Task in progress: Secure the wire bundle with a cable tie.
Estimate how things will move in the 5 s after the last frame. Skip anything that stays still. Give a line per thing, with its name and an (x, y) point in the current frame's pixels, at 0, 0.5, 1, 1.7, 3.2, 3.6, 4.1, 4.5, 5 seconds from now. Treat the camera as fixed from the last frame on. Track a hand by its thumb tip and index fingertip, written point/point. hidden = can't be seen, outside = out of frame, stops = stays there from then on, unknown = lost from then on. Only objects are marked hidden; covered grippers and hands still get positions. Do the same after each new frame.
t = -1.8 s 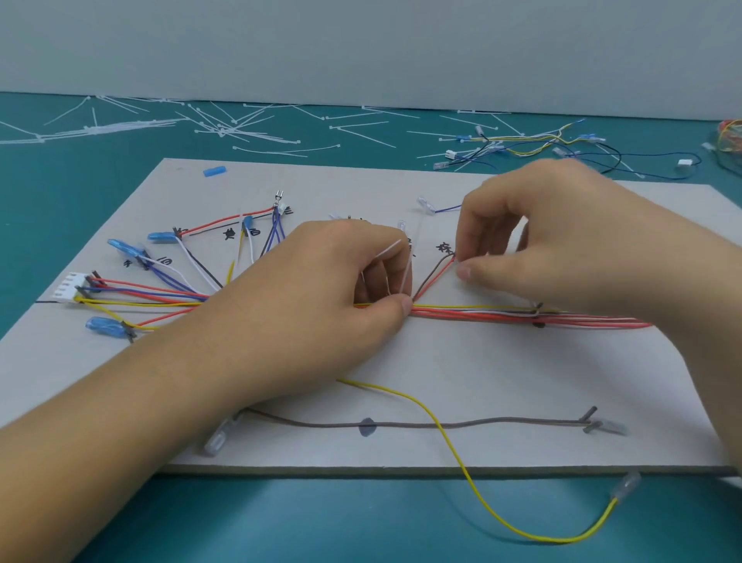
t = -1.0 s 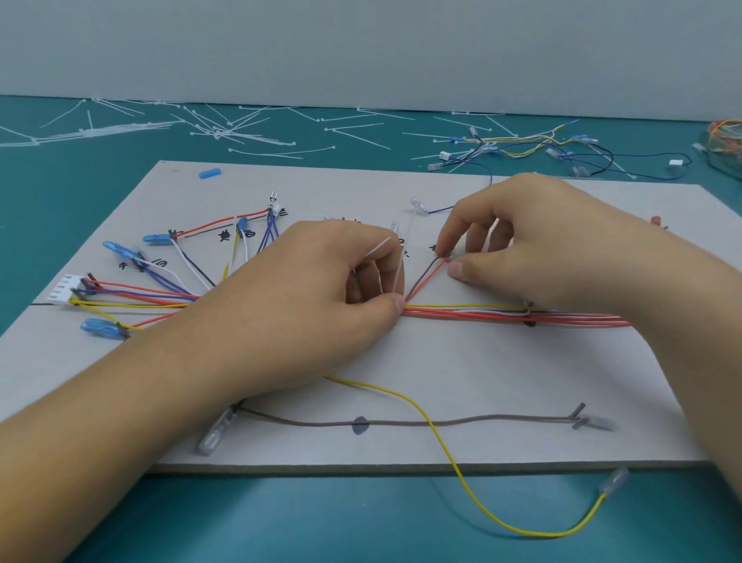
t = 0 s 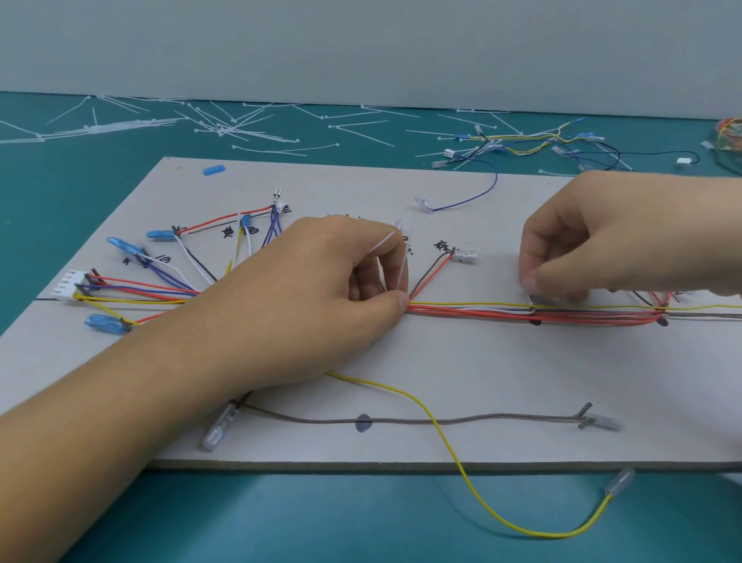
white cable tie: (304, 150) (304, 150) (304, 150) (304, 150) (304, 150) (304, 150) (304, 150) (302, 149) (339, 98)
white board with mounted wire harness: (414, 329) (414, 329) (416, 328) (338, 322) (371, 364) stops
left hand: (404, 294)/(390, 300) (405, 292)/(390, 300) (406, 289)/(388, 304) (274, 287)/(276, 284) (436, 297)/(410, 304) (434, 294)/(414, 302) (433, 299)/(410, 304) (429, 301)/(414, 307) (400, 257)/(398, 268)
right hand: (529, 286)/(513, 283) (528, 290)/(518, 286) (538, 288)/(514, 282) (431, 276)/(418, 281) (437, 267)/(419, 273) (452, 245)/(428, 254) (394, 124)/(370, 130) (347, 145)/(337, 139) (389, 119)/(375, 123)

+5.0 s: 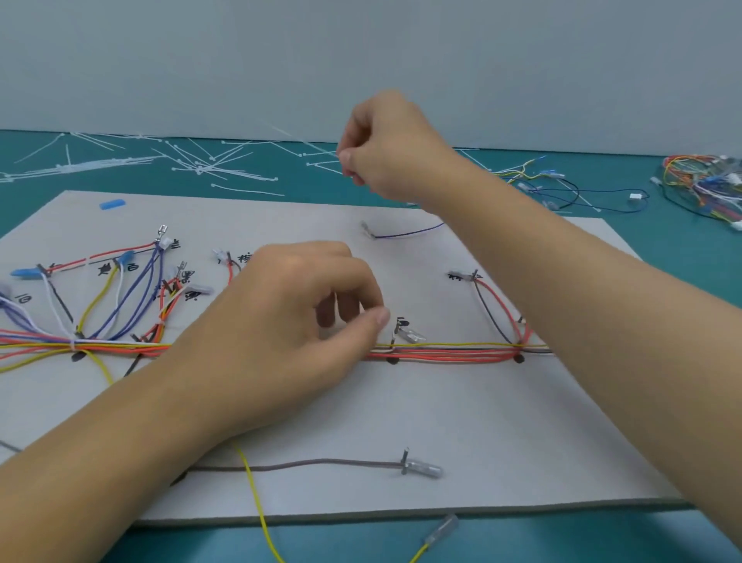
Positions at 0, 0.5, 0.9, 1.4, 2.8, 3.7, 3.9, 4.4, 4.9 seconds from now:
white cable tie: (315, 147) (421, 272) (392, 270) (390, 273) (398, 307) (387, 319) (388, 332) hidden hidden
left hand: (375, 306)/(373, 318) (367, 263)/(368, 228) (376, 293)/(370, 311) (389, 289)/(379, 313) (393, 353)/(390, 357) (391, 348)/(381, 344) (378, 361)/(377, 345) (400, 402)/(389, 386) (448, 423)/(410, 387)
right hand: (364, 165)/(350, 169) (446, 269)/(442, 263) (417, 254)/(414, 239) (405, 270)/(398, 240) (402, 262)/(400, 263) (388, 282)/(386, 283) (381, 298)/(378, 301) (381, 303)/(379, 305) (382, 308)/(382, 314)

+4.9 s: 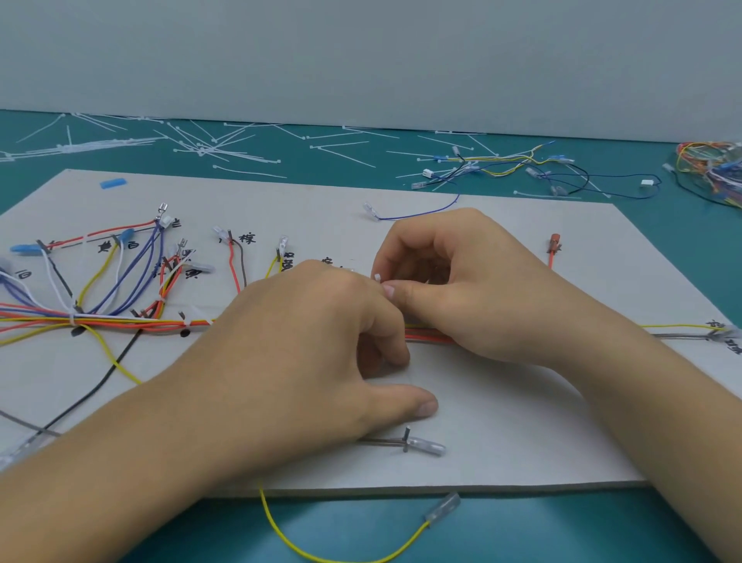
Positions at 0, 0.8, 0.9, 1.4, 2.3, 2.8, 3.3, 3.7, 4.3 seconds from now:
left hand: (451, 400)/(412, 366) (392, 306)/(379, 320) (401, 303)/(387, 318) (382, 279)/(381, 295) (380, 290)/(365, 278) (382, 296)/(363, 284) (382, 291)/(359, 286) (380, 292)/(359, 289) (373, 300)/(372, 284)
right hand: (384, 288)/(385, 293) (391, 298)/(390, 300) (392, 301)/(392, 303) (398, 305)/(395, 307) (395, 306)/(399, 304) (402, 303)/(400, 312) (395, 296)/(403, 305) stops

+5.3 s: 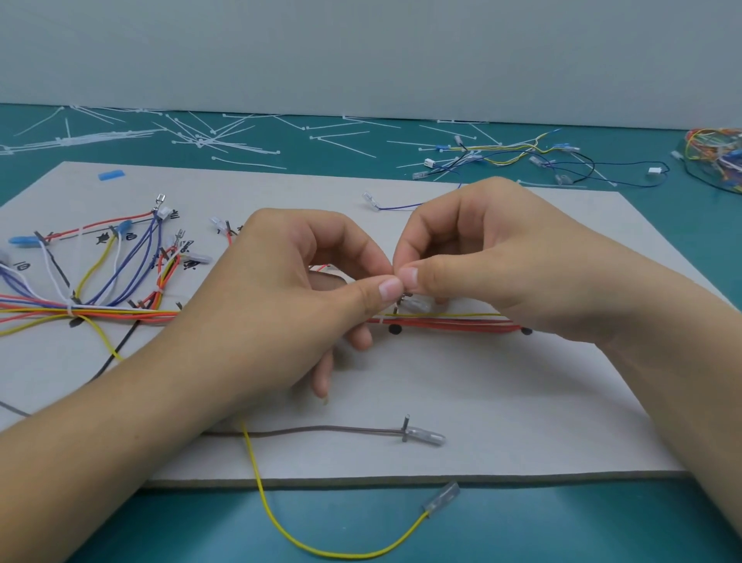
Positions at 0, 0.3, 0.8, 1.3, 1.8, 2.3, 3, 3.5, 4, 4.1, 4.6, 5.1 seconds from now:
white cable tie: (386, 309) (385, 307) (390, 296) (393, 271) (396, 266) (338, 272) stops
white board with mounted wire harness: (344, 360) (344, 360) (344, 360) (344, 360) (344, 360) (344, 360) (344, 360) (359, 354) (336, 356) (355, 365) stops
left hand: (408, 288)/(381, 282) (391, 293)/(374, 289) (399, 289)/(388, 297) (395, 298)/(390, 312) (404, 307)/(389, 317) (403, 314)/(393, 310) (390, 309)/(383, 318) (356, 310)/(346, 317) (335, 317)/(348, 303) (360, 329)/(355, 304) (509, 503)/(460, 424) (440, 338)/(433, 301)
right hand: (408, 283)/(409, 291) (406, 271)/(406, 281) (400, 264)/(402, 274) (403, 226)/(405, 237) (403, 216)/(411, 223) (476, 275)/(479, 269) (532, 310)/(530, 296) (483, 305)/(489, 307) (451, 307)/(466, 324) (450, 305)/(467, 321) (457, 288)/(482, 315) (311, 152)/(307, 151)

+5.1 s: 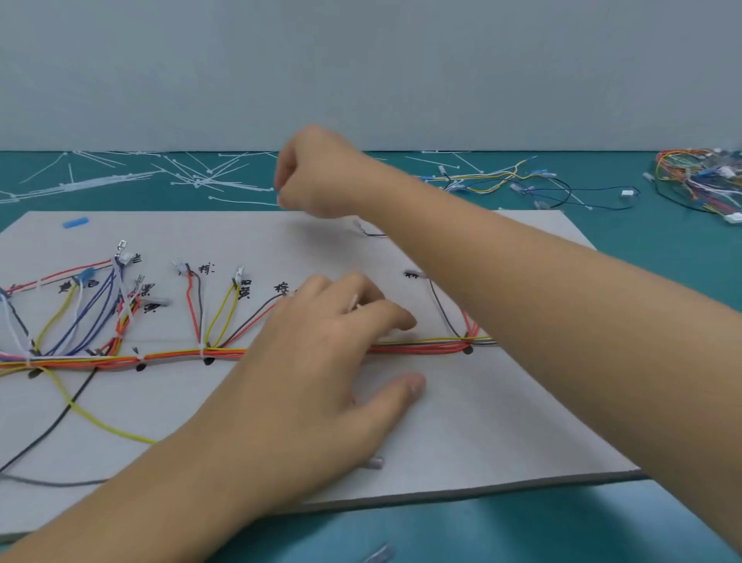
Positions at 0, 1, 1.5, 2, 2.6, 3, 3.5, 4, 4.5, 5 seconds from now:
white cable tie: (243, 202) (320, 162) (425, 284) (415, 354) (399, 361) (404, 362) (442, 315) (446, 329) (445, 341) (444, 341)
left hand: (425, 373)/(418, 337) (369, 346)/(363, 349) (372, 354)/(368, 345) (407, 313)/(403, 322) (418, 330)/(402, 345) (416, 334)/(411, 347) (431, 365)/(416, 352) (421, 355)/(407, 364) (438, 371)/(440, 360) (478, 413)/(449, 393)
right hand: (303, 193)/(298, 191) (343, 167)/(338, 177) (434, 305)/(428, 304) (429, 369)/(426, 372) (424, 316)/(414, 309) (422, 316)/(418, 311) (465, 258)/(455, 267) (455, 272)/(450, 281) (434, 313)/(433, 315) (439, 315)/(430, 316)

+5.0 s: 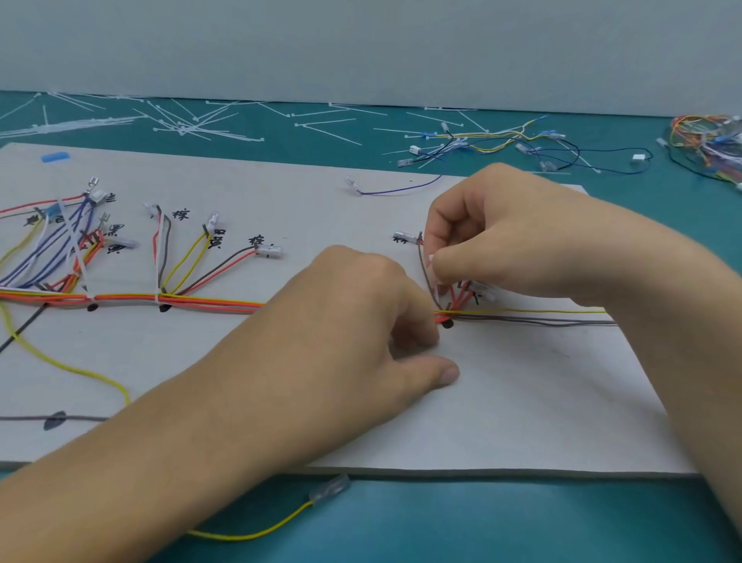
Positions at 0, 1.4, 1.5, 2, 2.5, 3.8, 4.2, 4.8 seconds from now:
left hand: (468, 363)/(439, 344) (441, 324)/(435, 309) (429, 323)/(432, 316) (425, 311)/(422, 310) (428, 306)/(428, 309) (420, 304)/(418, 295) (425, 302)/(418, 292) (436, 288)/(438, 295)
right hand: (433, 267)/(423, 267) (435, 303)/(438, 293) (434, 303)/(436, 291) (447, 298)/(444, 285) (444, 301)/(440, 286) (441, 293)/(436, 289) (444, 288)/(434, 289) (452, 281)/(434, 287)

